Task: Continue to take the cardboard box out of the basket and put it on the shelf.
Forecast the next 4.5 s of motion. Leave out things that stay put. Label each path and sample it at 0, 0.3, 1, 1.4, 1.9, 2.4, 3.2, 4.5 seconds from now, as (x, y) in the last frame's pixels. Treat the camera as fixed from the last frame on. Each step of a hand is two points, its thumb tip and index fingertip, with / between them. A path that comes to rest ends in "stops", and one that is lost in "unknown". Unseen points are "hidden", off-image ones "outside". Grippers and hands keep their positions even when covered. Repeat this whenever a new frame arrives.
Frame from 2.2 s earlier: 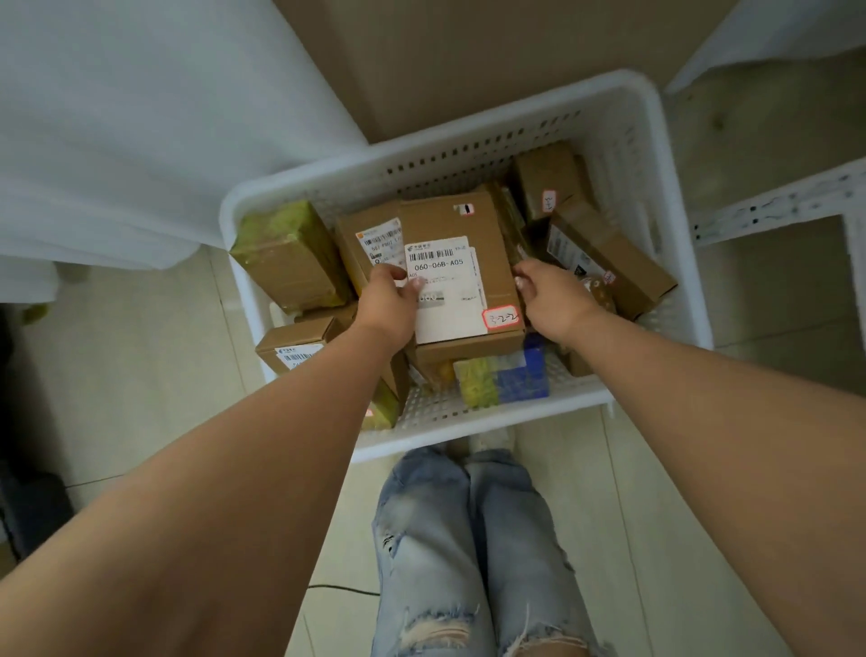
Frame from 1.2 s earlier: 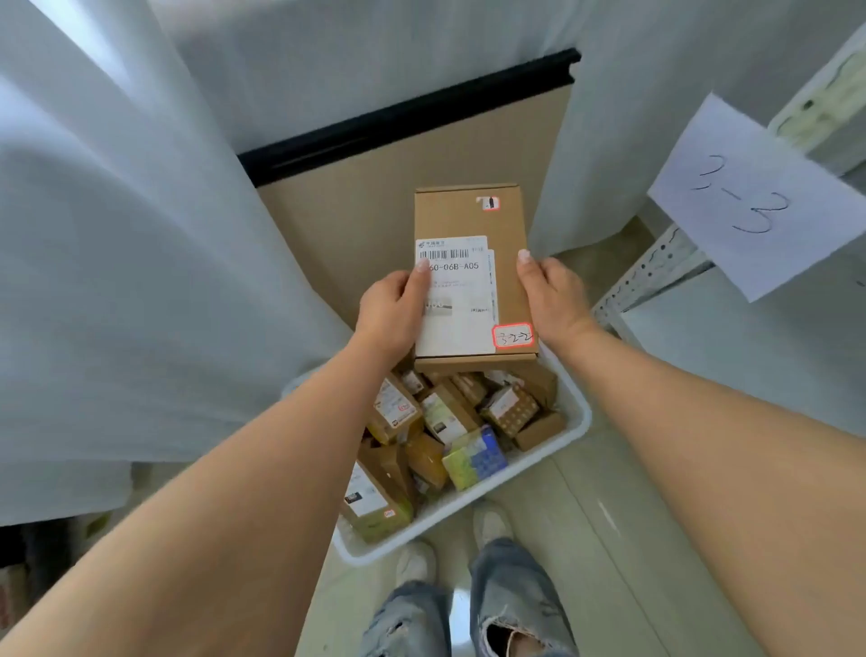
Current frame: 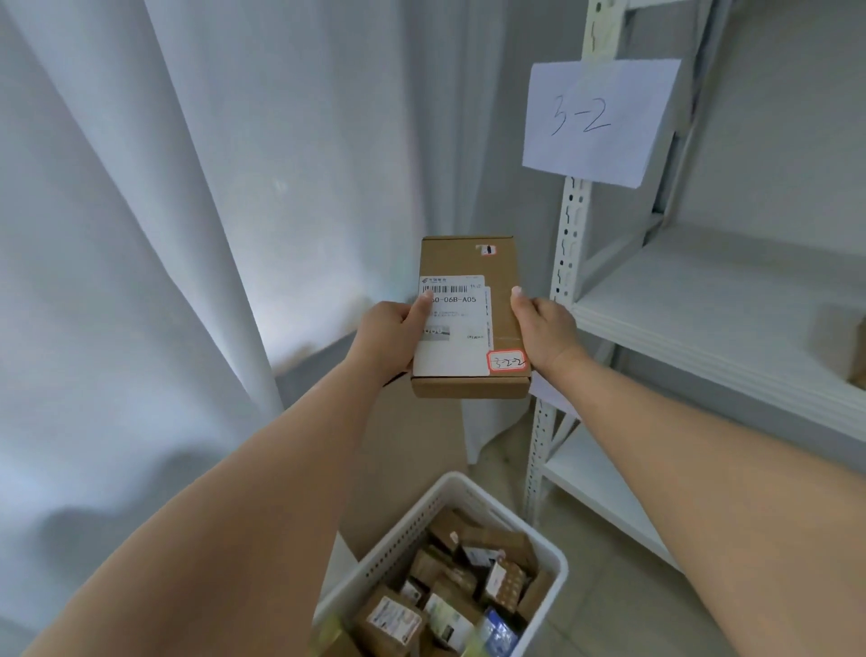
flat cardboard box with sticker 3-2-2: (470, 316) (510, 281) (713, 311) (731, 291) (755, 296) (763, 306) (744, 324) (744, 324)
left hand: (428, 291)/(420, 341) (465, 250)/(458, 302) (670, 281)/(653, 320) (688, 275)/(682, 299) (716, 282)/(713, 304) (727, 288)/(722, 303) (486, 319)/(479, 339) (350, 652)/outside
right hand: (513, 284)/(502, 324) (559, 248)/(541, 288) (766, 299)/(744, 336) (773, 289)/(769, 314) (799, 294)/(797, 320) (800, 304)/(823, 303) (545, 318)/(546, 321) (385, 596)/(388, 588)

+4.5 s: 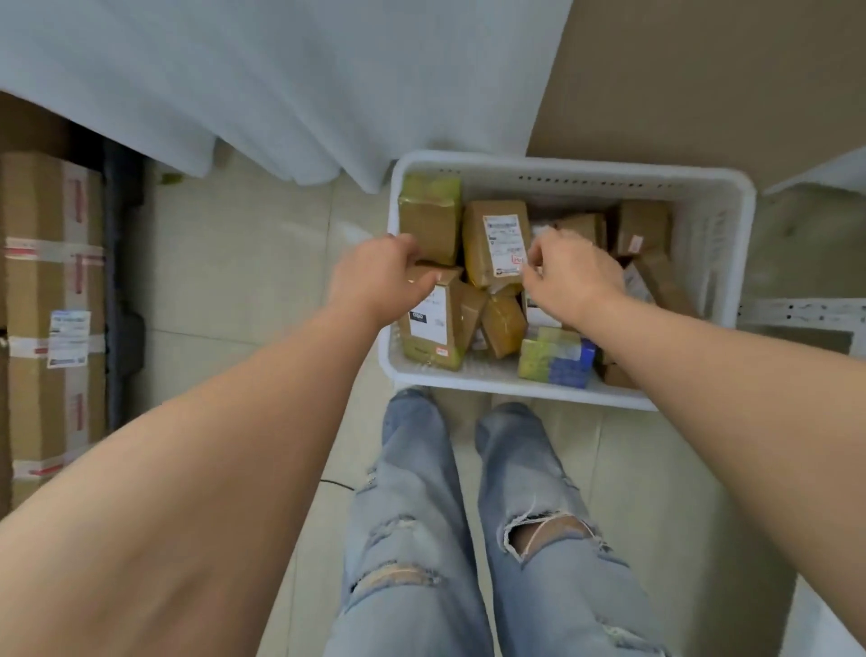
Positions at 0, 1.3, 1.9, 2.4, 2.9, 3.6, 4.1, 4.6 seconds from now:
yellow-taped cardboard box with sticker 3-1-1: (433, 320) (438, 295) (487, 228) (608, 166) hidden hidden hidden hidden
left hand: (432, 267)/(416, 254) (387, 296)/(371, 269) (441, 213)/(441, 235) (580, 126)/(542, 178) unknown
right hand: (519, 258)/(530, 248) (441, 294)/(456, 273) (513, 206)/(502, 233) (670, 139)/(638, 209) unknown

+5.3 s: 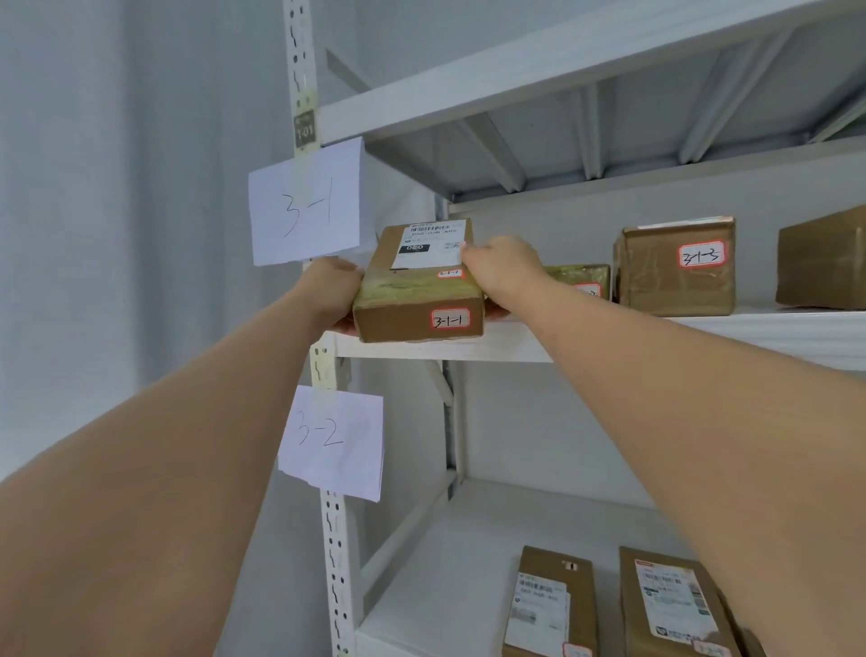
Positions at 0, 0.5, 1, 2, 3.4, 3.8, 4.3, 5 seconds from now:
yellow-taped cardboard box with sticker 3-1-1: (421, 282) (448, 275) (474, 298) (446, 303) hidden hidden hidden hidden
left hand: (362, 270)/(374, 288) (401, 257)/(409, 279) (434, 264)/(431, 289) (389, 272)/(378, 303) unknown
right hand: (458, 246)/(462, 271) (475, 240)/(497, 243) (503, 271)/(520, 276) (465, 273)/(475, 281) outside outside outside outside

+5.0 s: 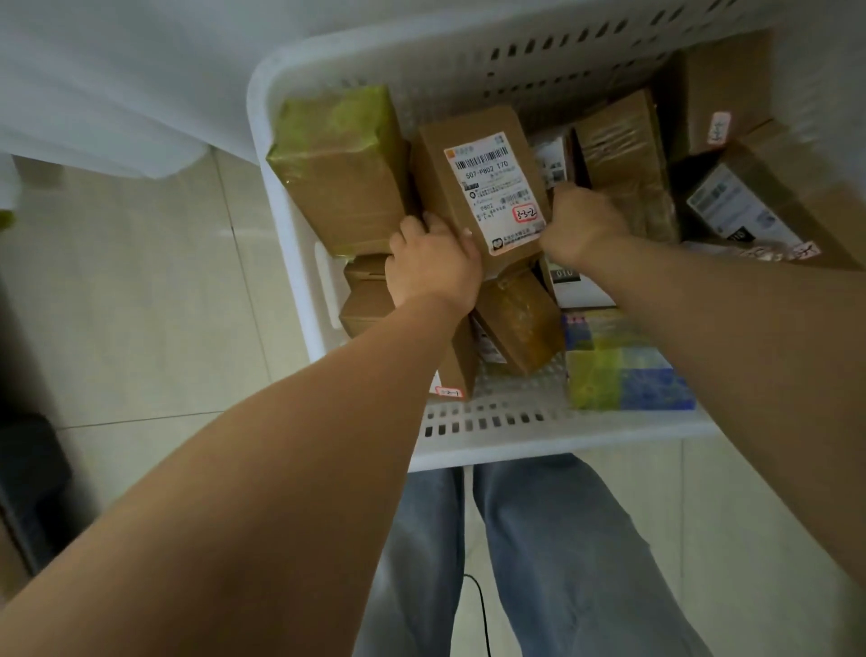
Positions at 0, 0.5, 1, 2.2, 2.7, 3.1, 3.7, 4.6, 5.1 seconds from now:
thick cardboard box with orange-logo label and sticker 3-3-2: (483, 190) (487, 184) (558, 101) hidden hidden outside outside outside outside
left hand: (462, 226)/(428, 218) (468, 213)/(423, 199) (487, 122)/(441, 71) unknown
right hand: (542, 229)/(548, 205) (547, 215)/(537, 202) (716, 63)/(707, 145) unknown

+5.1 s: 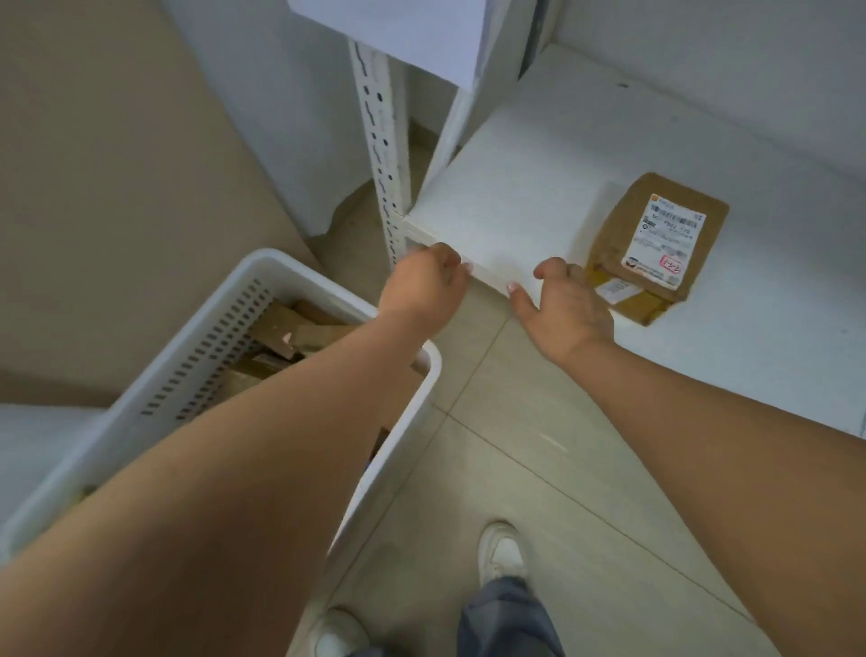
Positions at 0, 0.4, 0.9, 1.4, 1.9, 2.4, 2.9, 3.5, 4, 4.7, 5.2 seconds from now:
long flat cardboard box with sticker 3-3-5: (325, 337) (325, 337) (325, 337) (325, 337) (319, 345) (286, 325) (175, 360) (133, 371) (170, 324) (103, 124) (273, 179)
left hand: (465, 260)/(457, 258) (191, 376)/(192, 370) (126, 448)/(124, 434) (246, 400)/(243, 391) (284, 376)/(279, 364) (241, 380)/(241, 369) (124, 368)/(160, 381) (60, 367)/(105, 373) (95, 293)/(141, 320) outside/(75, 158) outside/(174, 190)
right hand: (514, 280)/(538, 269) (270, 354)/(304, 329) (218, 398)/(232, 368) (322, 369)/(333, 341) (347, 358)/(346, 329) (308, 326)/(315, 300) (210, 353)/(215, 348) (155, 301)/(180, 342) (214, 247)/(262, 308) outside/(322, 169) (493, 4)/(463, 221)

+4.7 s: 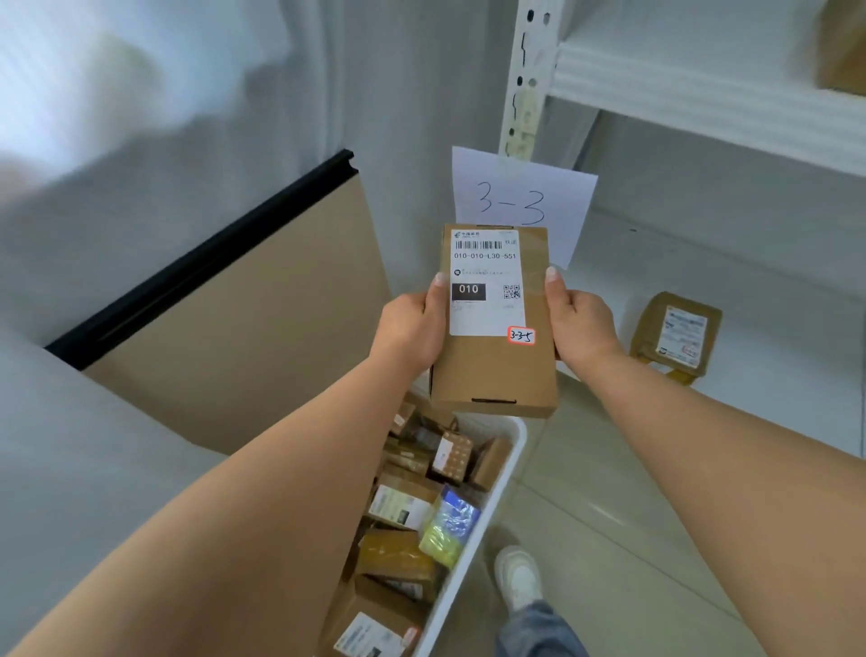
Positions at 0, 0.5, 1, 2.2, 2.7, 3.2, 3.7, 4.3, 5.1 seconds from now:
long flat cardboard box with sticker 3-3-5: (495, 320) (571, 339) (752, 372) (812, 420) (803, 405) (819, 411) (821, 408) hidden hidden
left hand: (440, 271)/(445, 324) (512, 279)/(507, 338) (686, 313)/(665, 350) (766, 397)/(762, 403) (754, 387)/(757, 384) (773, 399)/(755, 387) (644, 370)/(643, 368) (342, 434)/(342, 430) (388, 507)/(384, 512)
right hand: (546, 267)/(538, 323) (627, 286)/(603, 342) (804, 336)/(777, 392) (831, 429)/(814, 425) (812, 410)/(803, 407) (846, 420)/(849, 422) (712, 378)/(705, 380) (426, 389)/(433, 391) (424, 461)/(437, 463)

